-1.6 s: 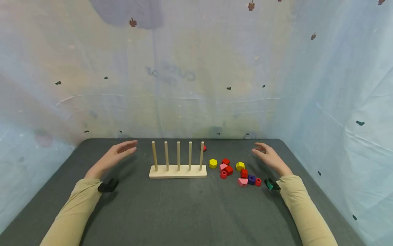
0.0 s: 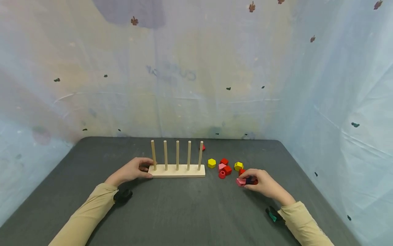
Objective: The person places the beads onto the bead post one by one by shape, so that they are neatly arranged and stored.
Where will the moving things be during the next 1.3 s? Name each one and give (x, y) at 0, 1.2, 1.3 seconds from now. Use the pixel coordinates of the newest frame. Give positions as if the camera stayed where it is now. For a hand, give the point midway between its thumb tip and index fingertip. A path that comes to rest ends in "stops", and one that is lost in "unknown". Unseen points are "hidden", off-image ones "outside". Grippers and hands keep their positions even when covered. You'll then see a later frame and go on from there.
right hand: (240, 184) (232, 183) (232, 179)

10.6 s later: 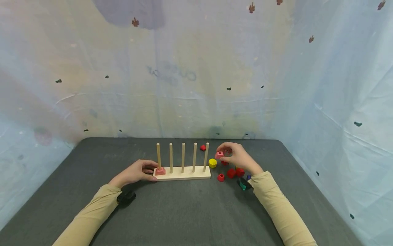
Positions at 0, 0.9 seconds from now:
pink trapezoid bead: (219, 154) (198, 126)
right hand: (216, 156) (194, 127)

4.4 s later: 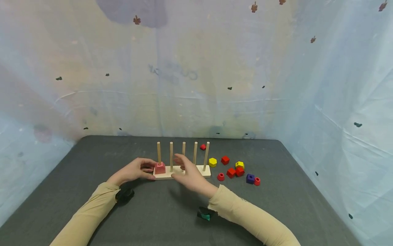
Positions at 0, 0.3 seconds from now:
right hand: (170, 165) (182, 165)

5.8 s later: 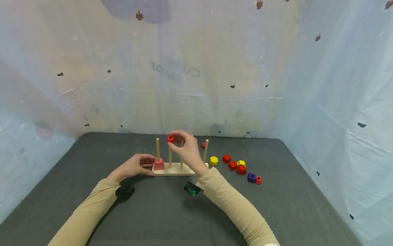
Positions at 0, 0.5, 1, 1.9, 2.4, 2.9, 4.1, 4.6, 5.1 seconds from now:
red round bead: (171, 139) (170, 153) (170, 164) (170, 167) stops
red round bead: (259, 180) (259, 180) (259, 180) (259, 180) (259, 180) (259, 180) (259, 180) (259, 178) (258, 166)
right hand: (164, 140) (167, 150) (168, 163) (181, 163) (215, 160) (243, 161) (256, 179) (256, 180) (255, 168)

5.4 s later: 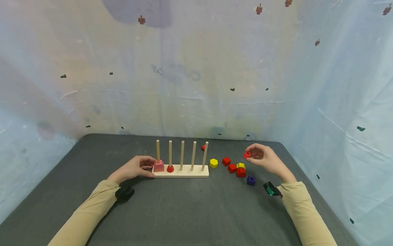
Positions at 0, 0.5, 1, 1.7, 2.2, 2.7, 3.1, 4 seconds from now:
red round bead: (247, 155) (220, 138) (191, 137) (170, 139) (170, 142) (170, 156) (170, 165) (170, 166)
right hand: (244, 157) (217, 140) (188, 139) (166, 140) (168, 142) (167, 156) (168, 163) (183, 169)

